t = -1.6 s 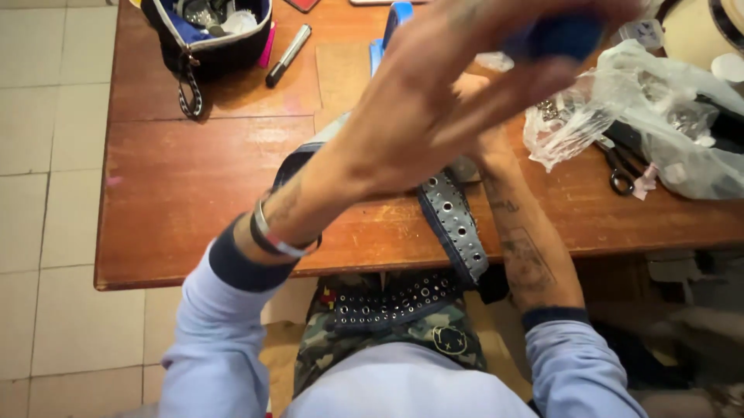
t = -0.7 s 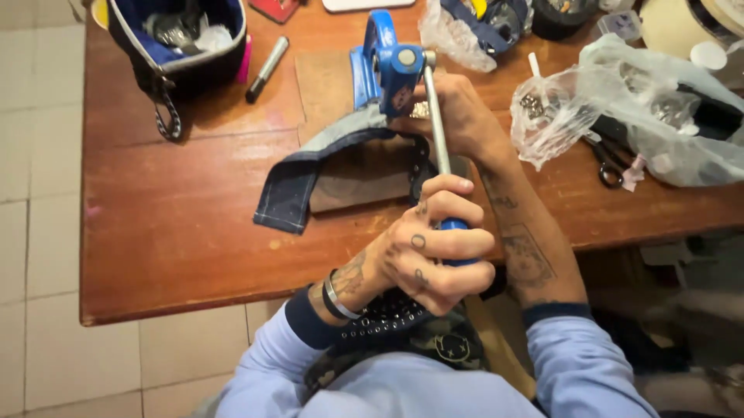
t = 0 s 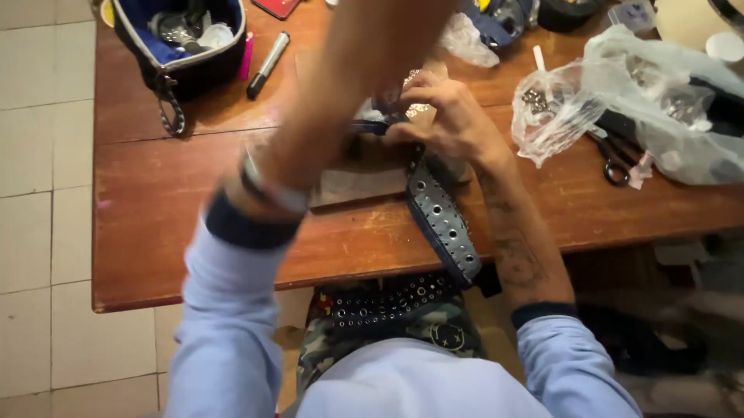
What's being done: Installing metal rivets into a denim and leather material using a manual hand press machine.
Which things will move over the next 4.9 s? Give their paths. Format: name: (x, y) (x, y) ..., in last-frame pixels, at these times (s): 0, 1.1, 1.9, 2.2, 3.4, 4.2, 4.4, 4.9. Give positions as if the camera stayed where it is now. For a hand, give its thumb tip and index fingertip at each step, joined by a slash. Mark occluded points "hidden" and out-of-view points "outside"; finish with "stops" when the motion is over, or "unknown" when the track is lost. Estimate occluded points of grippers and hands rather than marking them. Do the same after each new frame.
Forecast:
denim strip with eyelets: (425, 180) (425, 190) (423, 179) (427, 178) (391, 234) (376, 238) stops
small brass press die: hidden hidden hidden hidden (384, 162) (396, 115) (387, 115) (383, 113)
left hand: (456, 116)/(477, 68) (356, 136)/(369, 121) (366, 133)/(369, 129) (368, 136)/(374, 130) (351, 236)/(359, 226) (344, 233)/(351, 221) stops
right hand: (398, 117)/(394, 98) (404, 132)/(394, 120) (403, 128)/(389, 120) (402, 131)/(393, 124) (395, 168)/(398, 151) (399, 126)/(404, 107) (389, 121)/(393, 103) (382, 116)/(385, 106)

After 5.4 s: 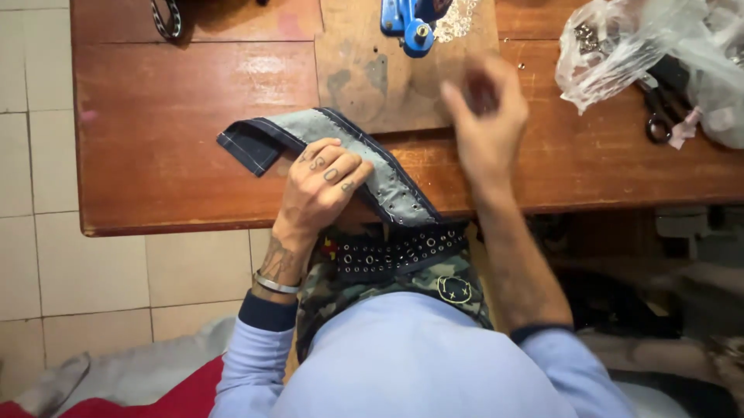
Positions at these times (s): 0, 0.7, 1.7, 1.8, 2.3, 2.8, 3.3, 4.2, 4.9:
denim strip with eyelets: (393, 188) (415, 197) (408, 206) (410, 206) (407, 207) (417, 208) (423, 199) (471, 175) (454, 179)
small silver eyelet rivet: (521, 66) (521, 66) (521, 66) (521, 66) (521, 66) (521, 66) (521, 66) (521, 66) (518, 87)
left hand: (356, 174)/(369, 167) (376, 188)/(391, 183) (367, 183)/(370, 191) (369, 185)/(372, 191) (389, 203)/(390, 198) (393, 200)/(395, 195) (366, 184)/(377, 176) (357, 227)/(358, 192) (357, 211)/(356, 189)
right hand: (436, 100)/(461, 66) (432, 178)/(420, 171) (442, 179)/(427, 185) (442, 178)/(427, 184) (425, 190)/(417, 185) (419, 185)/(413, 184) (483, 231)/(500, 201) (571, 174)/(599, 144) (522, 87)/(528, 79)

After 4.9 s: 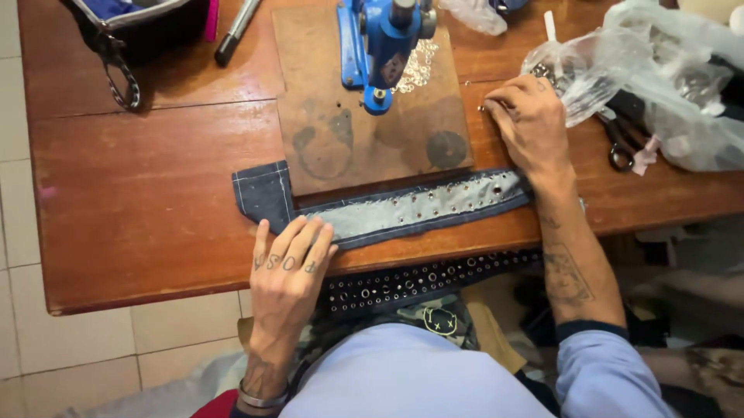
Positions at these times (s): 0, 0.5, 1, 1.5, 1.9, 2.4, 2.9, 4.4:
denim strip with eyelets: (424, 206) (430, 209) (411, 217) (411, 225) (380, 256) (399, 196) (393, 128) (405, 139)
small silver eyelet rivet: (480, 108) (466, 82) (369, 97) (373, 96) (373, 96) (373, 96) hidden hidden
left hand: (330, 246)/(327, 225) (338, 250)/(334, 229) (333, 244)/(330, 232) (330, 236)/(328, 223) (352, 237)/(361, 215) (372, 179)/(359, 158) (350, 105)/(340, 89) (380, 118)/(373, 94)
right hand: (485, 107)/(489, 99) (469, 87)/(472, 80) (372, 95)/(378, 81) (404, 149)/(410, 127) (386, 239)/(388, 224) (409, 165)/(405, 158) (385, 88)/(381, 94) (390, 91)/(394, 64)

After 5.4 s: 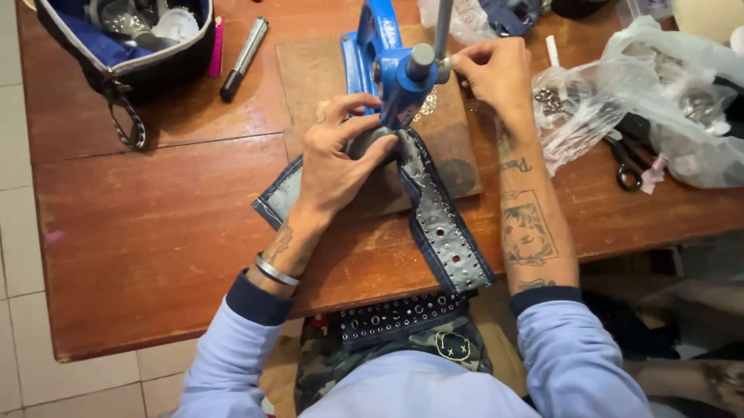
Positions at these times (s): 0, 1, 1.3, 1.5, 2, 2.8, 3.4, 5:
denim strip with eyelets: (422, 180) (406, 189) (408, 187) (427, 172) (416, 134) (393, 134) (384, 139) (429, 173)
right hand: (451, 55)/(456, 55) (396, 124)/(406, 123) (433, 136)/(441, 134) (457, 135)/(463, 134) (431, 92)/(440, 84) (403, 120)/(409, 115) (392, 125)/(395, 117) (386, 133)/(391, 113)

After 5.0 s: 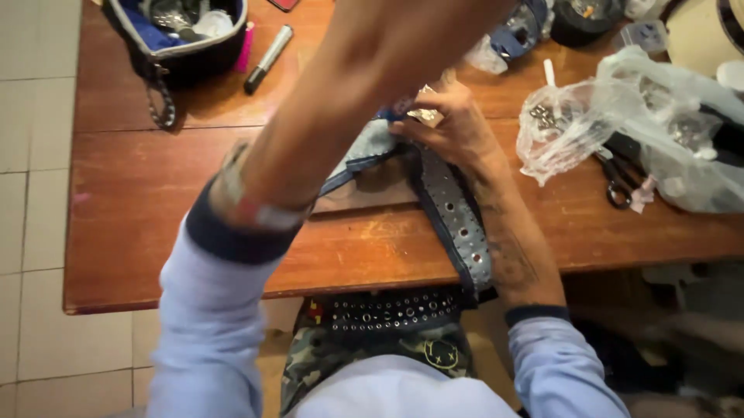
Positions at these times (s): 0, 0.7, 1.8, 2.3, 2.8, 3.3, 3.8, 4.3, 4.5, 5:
denim strip with eyelets: (432, 168) (418, 145) (429, 167) (421, 139) (415, 143) (421, 136) (409, 184) (393, 217) (388, 225) (388, 233)
metal press lever with blue grip: hidden (448, 166) (436, 38) (445, 32) (445, 32) (445, 32) hidden hidden hidden hidden
right hand: (397, 130)/(403, 113) (402, 135)/(407, 118) (401, 141)/(405, 113) (411, 116)/(407, 90) (401, 114)/(413, 68) (402, 108)/(402, 86) (406, 162)/(408, 149) (401, 203)/(410, 197) (397, 208)/(405, 202) (391, 215)/(404, 207)

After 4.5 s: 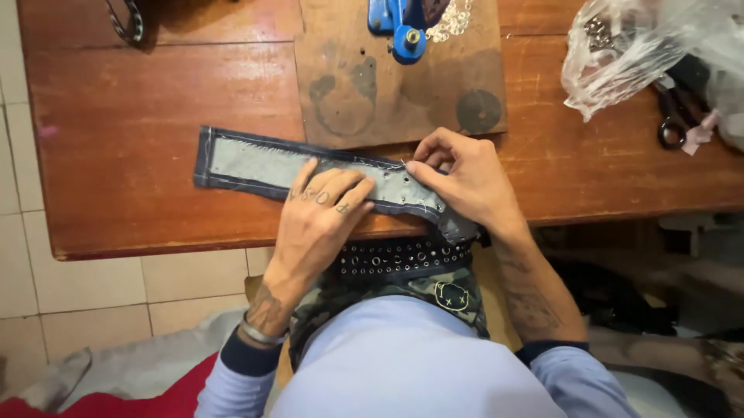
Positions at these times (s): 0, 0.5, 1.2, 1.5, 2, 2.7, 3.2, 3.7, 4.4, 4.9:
denim strip with eyelets: (395, 188) (395, 196) (402, 226) (389, 208) (394, 210) (399, 216) (394, 218) (433, 211) (429, 229) (396, 232)
left hand: (364, 204)/(369, 183) (358, 215)/(370, 183) (364, 243)/(381, 214) (377, 207)/(380, 196) (385, 205)/(382, 212) (393, 221)/(409, 217) (377, 205)/(385, 209) (351, 224)/(372, 189) (350, 248)/(357, 207) (357, 225)/(355, 200)
right hand: (407, 166)/(417, 158) (400, 173)/(415, 163) (403, 228)/(395, 188) (402, 240)/(400, 195) (415, 215)/(402, 205) (412, 214)/(401, 210) (414, 217)/(413, 194) (483, 218)/(495, 203) (535, 189)/(544, 165) (613, 44)/(616, 35)

